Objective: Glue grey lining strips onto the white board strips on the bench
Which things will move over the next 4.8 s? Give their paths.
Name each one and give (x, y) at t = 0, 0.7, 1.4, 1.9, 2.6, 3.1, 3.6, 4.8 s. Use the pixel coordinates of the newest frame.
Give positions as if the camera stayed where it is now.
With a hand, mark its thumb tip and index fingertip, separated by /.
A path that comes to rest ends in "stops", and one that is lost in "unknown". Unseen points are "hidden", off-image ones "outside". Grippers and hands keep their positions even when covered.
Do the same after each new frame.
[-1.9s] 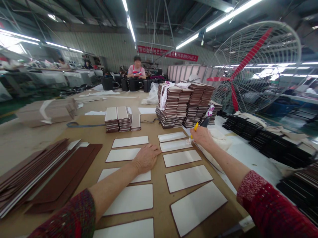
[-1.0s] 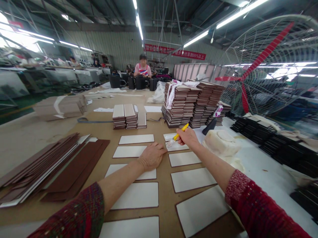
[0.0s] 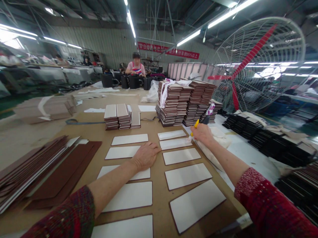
yellow-handled glue brush: (194, 130) (189, 141) (181, 148) (187, 146) (205, 144) (205, 144) (196, 160) (203, 164)
left hand: (156, 153)/(161, 151) (161, 162)/(165, 160) (162, 170)/(166, 168) (163, 171)/(167, 169) (163, 171)/(167, 168) (163, 171)/(167, 169) (163, 192)/(171, 190) (163, 197)/(170, 194)
right hand: (191, 127)/(194, 132) (188, 135)/(188, 140) (181, 142)/(180, 148) (186, 141)/(186, 149) (203, 140)/(205, 150) (204, 140)/(206, 148) (194, 152)/(194, 157) (199, 159)/(200, 166)

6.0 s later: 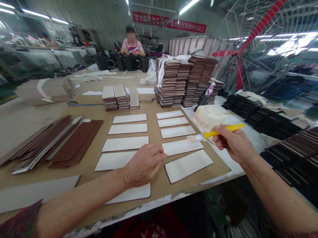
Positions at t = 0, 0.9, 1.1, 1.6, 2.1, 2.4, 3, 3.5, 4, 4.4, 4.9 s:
yellow-handled glue brush: (215, 134) (192, 159) (191, 159) (198, 157) (215, 150) (222, 149) (231, 143) (195, 120) (139, 104) (126, 106) (123, 109)
left hand: (160, 163)/(167, 160) (163, 191)/(170, 183) (163, 192)/(170, 184) (164, 189)/(170, 185) (163, 191)/(171, 185) (163, 191)/(171, 185) (166, 190)/(171, 185) (116, 153)/(122, 152) (105, 126)/(112, 124) stops
right hand: (213, 127)/(214, 132) (188, 151)/(191, 158) (187, 152)/(189, 159) (193, 150)/(196, 157) (212, 145)/(214, 151) (219, 144)/(221, 150) (226, 136)/(227, 140) (193, 117)/(193, 118) (138, 101)/(136, 103) (124, 103)/(124, 106) (120, 105)/(121, 109)

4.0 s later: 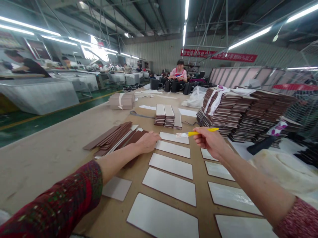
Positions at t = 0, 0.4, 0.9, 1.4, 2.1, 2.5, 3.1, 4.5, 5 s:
yellow-handled glue brush: (196, 133) (178, 129) (173, 130) (171, 130) (178, 130) (186, 131) (197, 133) (195, 133) (197, 128)
right hand: (196, 130)/(193, 131) (177, 126)/(176, 128) (171, 125)/(170, 129) (169, 125)/(169, 129) (174, 126)/(176, 131) (183, 127)/(184, 132) (194, 128)/(196, 133) (191, 129)/(193, 134) (194, 124)/(195, 128)

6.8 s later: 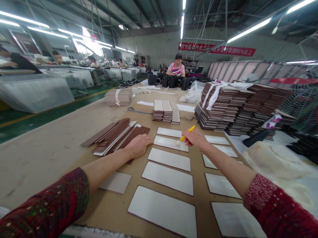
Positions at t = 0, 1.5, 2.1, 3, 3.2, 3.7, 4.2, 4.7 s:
yellow-handled glue brush: (185, 136) (171, 133) (192, 137) (175, 143) (168, 145) (165, 148) (183, 151) (200, 154)
left hand: (147, 144)/(154, 144) (147, 144)/(153, 145) (146, 144)/(154, 145) (139, 156)/(149, 158) (140, 159)/(149, 160) stops
right hand: (181, 133)/(183, 138) (167, 130)/(169, 135) (190, 136)/(190, 139) (172, 139)/(172, 143) (165, 141)/(165, 146) (162, 144)/(162, 149) (179, 147)/(182, 153) (196, 150)/(198, 156)

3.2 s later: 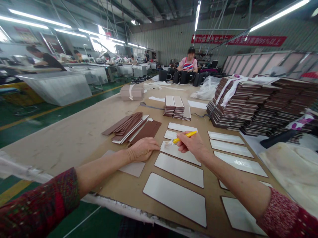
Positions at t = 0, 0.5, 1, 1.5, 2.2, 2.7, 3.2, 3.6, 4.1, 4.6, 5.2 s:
yellow-handled glue brush: (180, 139) (177, 141) (195, 146) (212, 150) (176, 140) (197, 146) (216, 151) (203, 145) (177, 153) (178, 158) (207, 167)
left hand: (153, 150)/(161, 151) (152, 151)/(161, 151) (153, 151)/(161, 151) (153, 151)/(161, 152) (153, 151)/(161, 152) (152, 151)/(161, 152) (153, 151)/(161, 152) (150, 153)/(158, 153) (148, 170)/(156, 171) stops
right hand: (178, 134)/(177, 139) (174, 138)/(174, 142) (191, 141)/(193, 147) (208, 145)/(210, 152) (175, 134)/(175, 140) (193, 142)/(197, 149) (212, 144)/(214, 151) (198, 141)/(199, 144) (172, 151)/(172, 154) (174, 155)/(176, 159) (202, 162)/(204, 168)

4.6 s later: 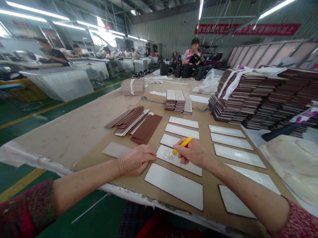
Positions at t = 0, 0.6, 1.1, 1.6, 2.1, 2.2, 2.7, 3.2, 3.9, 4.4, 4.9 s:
yellow-handled glue brush: (178, 149) (206, 158) (214, 146) (183, 143) (179, 147) (178, 148) (185, 151) (205, 159) (213, 153) (177, 146) (179, 145)
right hand: (174, 146)/(176, 150) (202, 153)/(203, 158) (210, 142)/(210, 145) (180, 137)/(178, 143) (176, 144)/(174, 145) (176, 146)/(173, 147) (182, 150)/(180, 152) (203, 157)/(200, 159) (208, 150)/(204, 152) (174, 144)/(173, 146) (178, 142)/(176, 146)

